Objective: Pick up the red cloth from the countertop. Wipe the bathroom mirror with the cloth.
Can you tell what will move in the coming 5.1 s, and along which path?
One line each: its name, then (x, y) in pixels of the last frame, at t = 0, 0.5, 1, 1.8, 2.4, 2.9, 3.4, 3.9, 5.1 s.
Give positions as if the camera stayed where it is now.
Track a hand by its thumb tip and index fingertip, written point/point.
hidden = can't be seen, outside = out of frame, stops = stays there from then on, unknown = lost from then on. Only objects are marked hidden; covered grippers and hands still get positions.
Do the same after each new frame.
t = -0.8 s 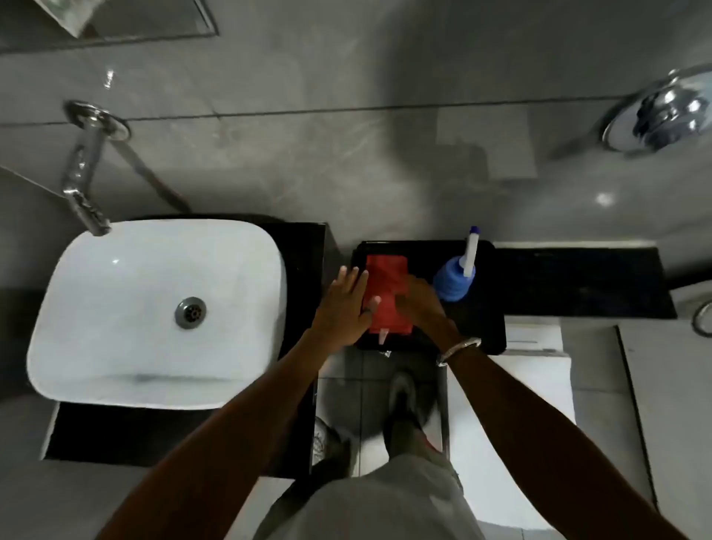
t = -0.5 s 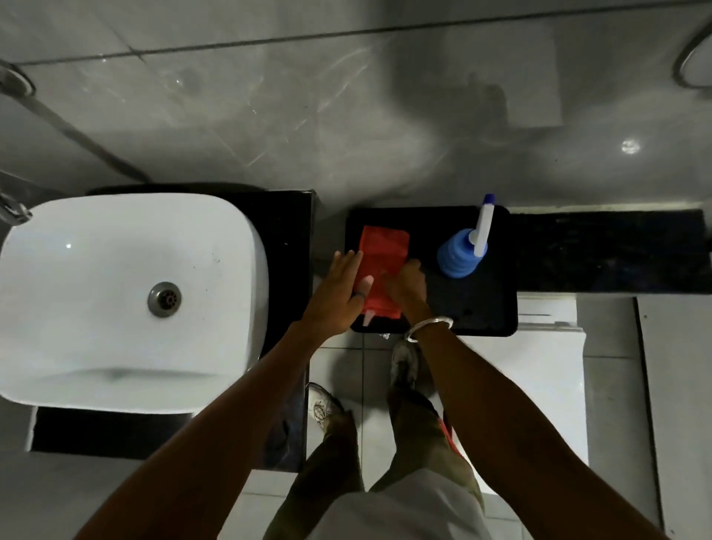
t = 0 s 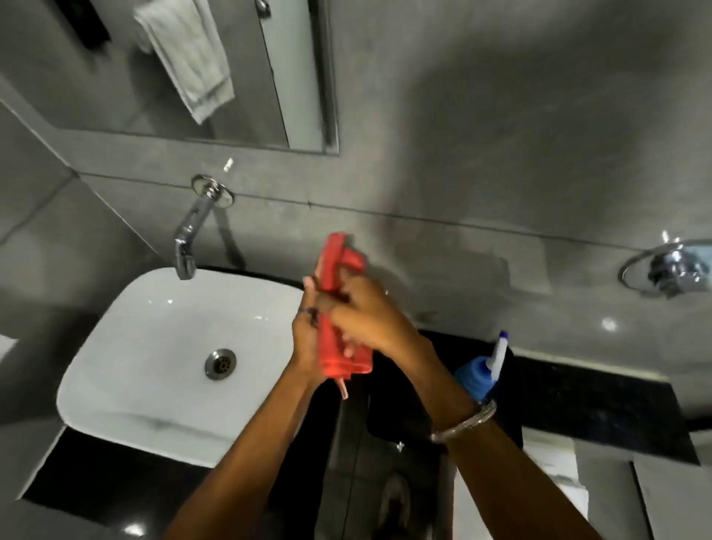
red folded cloth: (339, 306) outside hidden hidden hidden outside outside hidden hidden
left hand: (310, 280)/(348, 277) outside unknown
right hand: (310, 296)/(319, 292) outside unknown

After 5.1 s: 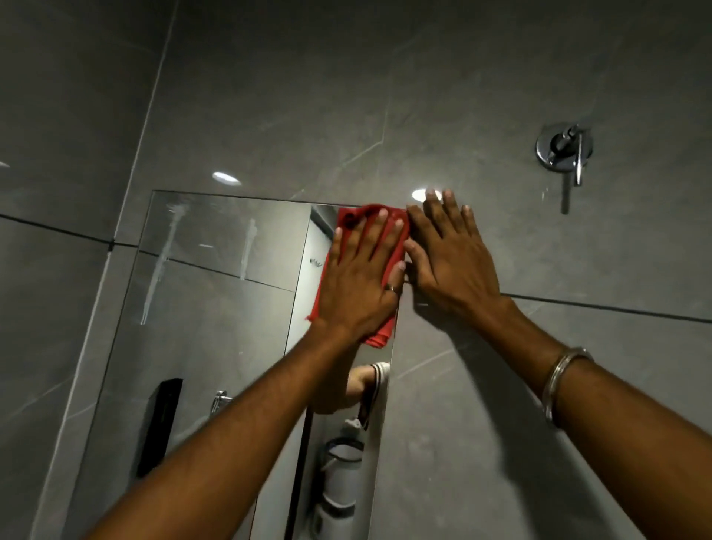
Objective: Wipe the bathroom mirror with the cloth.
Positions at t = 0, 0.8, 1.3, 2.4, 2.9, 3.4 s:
red folded cloth: (362, 273) (259, 254) (181, 239) (138, 358) (102, 534) outside
left hand: (401, 267)/(391, 220) (286, 244)/(280, 201) (199, 226)/(183, 187) (162, 346)/(147, 310) (128, 516)/(105, 472) outside
right hand: (408, 242)/(416, 201) (276, 182)/(271, 158) (208, 192)/(203, 159) (146, 335)/(153, 289) (183, 491)/(189, 434) (370, 513)/(376, 447)

